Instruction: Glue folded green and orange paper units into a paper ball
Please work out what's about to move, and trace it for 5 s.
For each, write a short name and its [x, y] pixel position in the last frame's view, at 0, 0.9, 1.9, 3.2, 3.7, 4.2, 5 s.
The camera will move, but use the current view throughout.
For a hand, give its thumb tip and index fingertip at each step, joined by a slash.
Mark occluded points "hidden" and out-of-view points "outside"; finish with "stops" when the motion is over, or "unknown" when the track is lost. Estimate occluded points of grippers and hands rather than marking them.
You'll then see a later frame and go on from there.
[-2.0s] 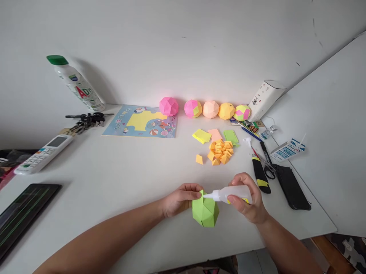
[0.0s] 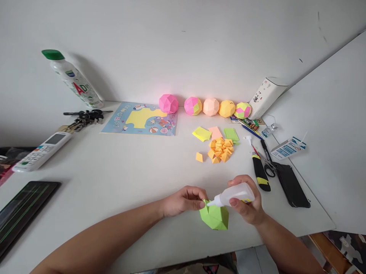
partly built green paper ball: [214, 216] [213, 219] [211, 220] [209, 214] [208, 209] [207, 207] [204, 220]
translucent glue bottle with yellow label: [234, 196] [236, 195] [228, 185] [235, 165] [241, 161] stops
left hand: [206, 205]/[206, 207] [206, 206]/[209, 206] [206, 204]/[208, 207] [204, 202]/[205, 203] [202, 198]/[202, 200] [201, 196]/[201, 199] [204, 207]/[203, 210]
right hand: [231, 199]/[233, 188] [231, 198]/[234, 188] [227, 178]/[227, 176] [236, 169]/[236, 164] [232, 162]/[241, 155] [237, 171]/[240, 180] [210, 209]/[211, 209]

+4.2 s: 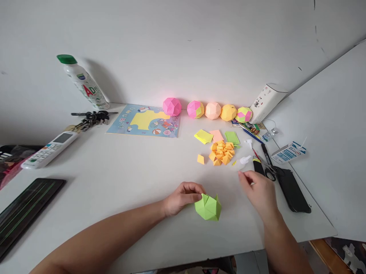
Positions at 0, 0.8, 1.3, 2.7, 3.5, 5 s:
partly built green paper ball: [208, 208] [205, 221] [205, 221] [205, 220] [210, 212] [211, 211]
left hand: [203, 197]/[202, 200] [206, 208]/[204, 211] [205, 207]/[203, 211] [207, 206]/[204, 209] [207, 202]/[206, 206] [208, 205]/[204, 209]
right hand: [238, 173]/[240, 182] [211, 210]/[212, 210] [212, 211]/[214, 212] [213, 213]/[213, 214] [214, 209]/[214, 207] [212, 204]/[211, 202]

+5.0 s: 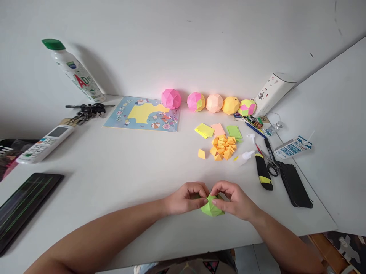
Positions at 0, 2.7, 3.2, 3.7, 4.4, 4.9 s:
partly built green paper ball: [212, 207] [210, 208] [209, 208] [208, 209] [206, 200] [209, 198]
left hand: [209, 202]/[205, 205] [210, 205]/[203, 202] [210, 206]/[202, 202] [208, 206]/[200, 202] [206, 192]/[201, 197] [207, 191]/[199, 196]

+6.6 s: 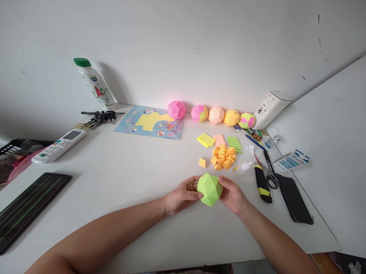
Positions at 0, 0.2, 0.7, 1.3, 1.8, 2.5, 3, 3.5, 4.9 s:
partly built green paper ball: [209, 190] [209, 187] [207, 185] [205, 202] [205, 204] [205, 205] [204, 193] [202, 196] [209, 190]
left hand: [203, 196]/[208, 180] [202, 191]/[207, 177] [205, 197]/[208, 184] [202, 195]/[205, 189] [204, 201]/[199, 200] [204, 203]/[197, 202] [192, 175]/[205, 179] [199, 184]/[207, 181] [200, 187]/[201, 192]
right hand: [219, 178]/[219, 185] [218, 181]/[218, 184] [215, 188]/[216, 191] [210, 199]/[212, 203] [208, 199]/[209, 205] [208, 200]/[208, 208] [215, 204]/[213, 207] [209, 203]/[207, 207] [218, 181]/[218, 187]

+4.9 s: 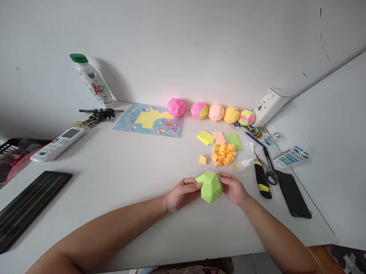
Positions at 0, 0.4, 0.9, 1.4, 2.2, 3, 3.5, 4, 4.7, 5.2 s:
partly built green paper ball: [210, 186] [209, 184] [211, 204] [209, 206] [206, 205] [207, 211] stops
translucent glue bottle with yellow label: [245, 164] [245, 164] [245, 164] [245, 164] [239, 164] [233, 171] [225, 177] [242, 188] [235, 193] [235, 194]
left hand: [201, 183]/[202, 189] [201, 178]/[209, 179] [207, 201]/[212, 190] [207, 202]/[203, 202] [205, 196]/[199, 198] [209, 210]/[205, 207] [208, 197]/[203, 203] [209, 199]/[203, 204] stops
right hand: [219, 177]/[219, 183] [217, 180]/[216, 187] [211, 193]/[208, 189] [226, 180]/[224, 184] [231, 167]/[240, 155] [226, 177]/[232, 166] [223, 185]/[224, 169] [239, 191]/[243, 181] [230, 194]/[235, 186] [229, 195]/[234, 187]

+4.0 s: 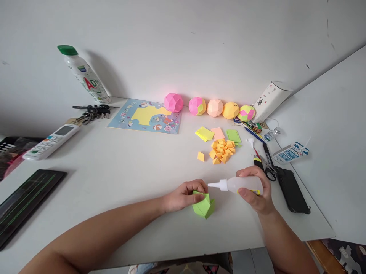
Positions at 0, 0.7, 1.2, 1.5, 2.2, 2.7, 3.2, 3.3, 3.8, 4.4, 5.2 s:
translucent glue bottle with yellow label: [241, 185] [233, 190] [233, 191] [233, 191] [232, 190] [232, 191] [231, 189] [231, 189] [231, 191] [232, 191] [231, 188]
right hand: [238, 188]/[242, 178] [228, 191]/[233, 183] [227, 192]/[232, 184] [228, 192]/[233, 184] [227, 190]/[231, 182] [227, 190]/[232, 183] [227, 189]/[233, 182] [227, 190]/[232, 183] [226, 192]/[231, 184] [227, 192]/[232, 185] [226, 189]/[232, 181]

